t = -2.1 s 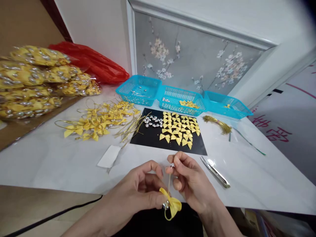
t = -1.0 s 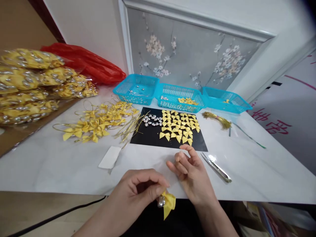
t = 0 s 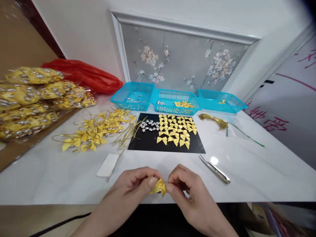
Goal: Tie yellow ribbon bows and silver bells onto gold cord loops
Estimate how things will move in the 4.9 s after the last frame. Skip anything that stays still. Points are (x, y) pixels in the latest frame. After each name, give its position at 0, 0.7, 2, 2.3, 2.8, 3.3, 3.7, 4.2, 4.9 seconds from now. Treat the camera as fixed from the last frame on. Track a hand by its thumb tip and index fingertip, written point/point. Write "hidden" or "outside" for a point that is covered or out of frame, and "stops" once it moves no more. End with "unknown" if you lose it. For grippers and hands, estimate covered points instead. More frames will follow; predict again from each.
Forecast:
yellow ribbon bow with silver bell: (159, 188) (160, 170) (162, 172) stops
gold cord loop: hidden hidden (172, 154) (168, 178) (170, 169) (166, 175) (165, 176) (165, 177) (167, 188)
left hand: (159, 175)/(163, 186) (156, 166)/(162, 169) (155, 171)/(160, 176) (167, 187)/(168, 194) (167, 168)/(165, 180) (170, 177)/(164, 188) (169, 179)/(166, 188) (170, 180)/(165, 187) (165, 179)/(160, 181)
right hand: (167, 184)/(171, 193) (177, 161)/(168, 160) (169, 155)/(162, 159) (171, 156)/(164, 159) (179, 162)/(167, 152) (173, 170)/(161, 161) (172, 170)/(159, 161) (171, 172)/(158, 163) (170, 173)/(157, 177)

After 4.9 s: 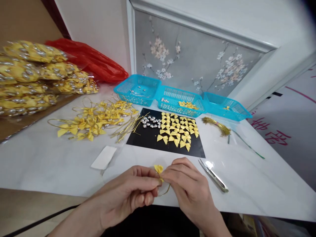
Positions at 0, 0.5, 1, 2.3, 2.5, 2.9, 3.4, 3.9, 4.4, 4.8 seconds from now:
yellow ribbon bow with silver bell: (159, 172) (159, 172) (159, 172) (159, 172) (169, 178) (170, 177) (179, 181) (176, 180) (174, 178) (172, 182)
gold cord loop: (166, 191) (166, 188) (163, 190) (178, 191) (179, 192) (182, 199) (167, 198) (167, 195) (161, 198) (162, 203)
left hand: (164, 181)/(159, 182) (163, 179)/(167, 184) (162, 178)/(164, 189) (161, 171)/(167, 169) (167, 171)/(170, 171) (158, 167)/(159, 171) (163, 178)/(171, 187) (165, 177)/(170, 180) (166, 175)/(162, 169) (166, 183)/(165, 188)
right hand: (170, 175)/(156, 178) (174, 179)/(164, 182) (173, 177)/(165, 180) (185, 174)/(182, 184) (185, 175)/(182, 186) (186, 179)/(182, 190) (179, 183)/(169, 187) (179, 183)/(169, 185) (197, 181)/(182, 170) (199, 156)/(193, 152)

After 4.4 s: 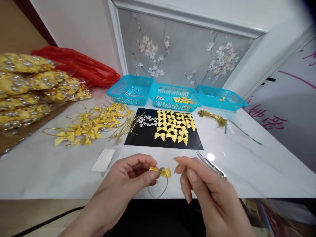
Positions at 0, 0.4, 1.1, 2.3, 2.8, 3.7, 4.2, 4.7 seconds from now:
yellow ribbon bow with silver bell: (161, 172) (163, 176) (156, 177) (156, 176) (157, 179) (157, 176) (156, 178) (159, 176)
gold cord loop: (157, 193) (160, 197) (151, 195) (162, 193) (159, 192) (158, 195) (159, 195) (157, 193)
left hand: (161, 171)/(157, 166) (163, 178)/(161, 183) (160, 179)/(156, 178) (161, 177)/(158, 178) (158, 174)/(159, 175) (160, 178)/(160, 183) (160, 181)/(162, 181) (155, 178)/(159, 181)
right hand: (190, 173)/(175, 164) (189, 149)/(183, 146) (173, 187)/(160, 194) (170, 178)/(162, 182) (172, 180)/(162, 187) (171, 180)/(163, 189) (170, 181)/(163, 189) (169, 178)/(164, 191)

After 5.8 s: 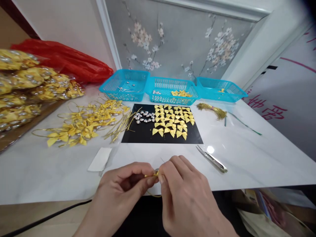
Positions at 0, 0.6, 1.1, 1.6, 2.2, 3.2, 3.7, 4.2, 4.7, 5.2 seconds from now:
yellow ribbon bow with silver bell: (155, 174) (154, 174) (155, 169) (156, 168) (156, 166) (155, 169) (154, 169) (153, 169) (150, 169) (151, 168)
gold cord loop: (157, 196) (154, 195) (150, 193) (150, 180) (154, 181) (154, 183) (153, 183) (151, 184) (144, 189) (148, 188)
sewing needle with thread: (162, 161) (162, 161) (154, 182) (143, 214) (159, 172) hidden hidden hidden hidden hidden
left hand: (154, 178)/(155, 173) (154, 176)/(155, 173) (151, 176)/(153, 177) (153, 170)/(147, 168) (151, 174)/(143, 166) (149, 178)/(144, 170) (148, 177)/(144, 169) (149, 178)/(143, 168) (150, 178)/(144, 171) (151, 177)/(145, 171)
right hand: (167, 173)/(161, 187) (166, 174)/(160, 186) (163, 181)/(145, 199) (160, 200)/(144, 216) (171, 178)/(158, 172) (170, 172)/(155, 173) (169, 170)/(153, 173) (165, 172)/(156, 179) (166, 173)/(154, 178) (168, 176)/(151, 177)

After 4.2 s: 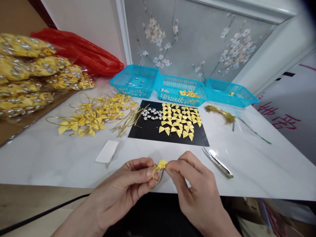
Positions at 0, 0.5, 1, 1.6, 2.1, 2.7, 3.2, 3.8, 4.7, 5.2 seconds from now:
yellow ribbon bow with silver bell: (161, 165) (160, 165) (160, 164) (160, 164) (160, 165) (160, 167) (159, 170) (159, 170) (159, 166) (152, 166)
gold cord loop: (159, 180) (153, 183) (156, 183) (157, 182) (155, 183) (154, 183) (153, 185) (154, 185) (155, 185) (150, 189)
left hand: (156, 174)/(151, 163) (160, 173)/(152, 166) (160, 172)/(154, 166) (159, 174)/(154, 168) (157, 177)/(153, 169) (157, 176)/(152, 170) (158, 178)/(154, 174) (159, 178)/(154, 175) (160, 171)/(155, 172) (154, 169)/(147, 168)
right hand: (173, 169)/(164, 175) (175, 170)/(162, 173) (176, 173)/(160, 172) (176, 171)/(162, 171) (175, 172)/(162, 173) (177, 170)/(161, 170) (177, 167)/(162, 173) (178, 165)/(162, 175) (174, 169)/(164, 168) (175, 166)/(166, 170)

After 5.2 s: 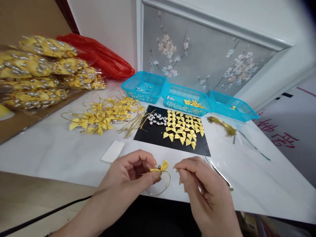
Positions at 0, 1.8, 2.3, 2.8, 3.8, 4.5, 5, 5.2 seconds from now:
yellow ribbon bow with silver bell: (161, 168) (154, 161) (152, 163) (160, 178) (168, 174) (170, 173) (172, 170) (171, 170)
gold cord loop: (159, 190) (147, 191) (149, 189) (152, 208) (166, 196) (165, 191) (168, 187) (167, 187)
sewing needle with thread: (176, 171) (161, 176) hidden hidden hidden hidden hidden hidden
left hand: (163, 171)/(156, 170) (150, 171)/(164, 170) (152, 167)/(159, 162) (158, 181)/(157, 184) (165, 176)/(171, 171) (159, 172)/(167, 182) (161, 170)/(170, 175) (159, 169)/(168, 177)
right hand: (183, 170)/(175, 172) (162, 189)/(150, 201) unknown

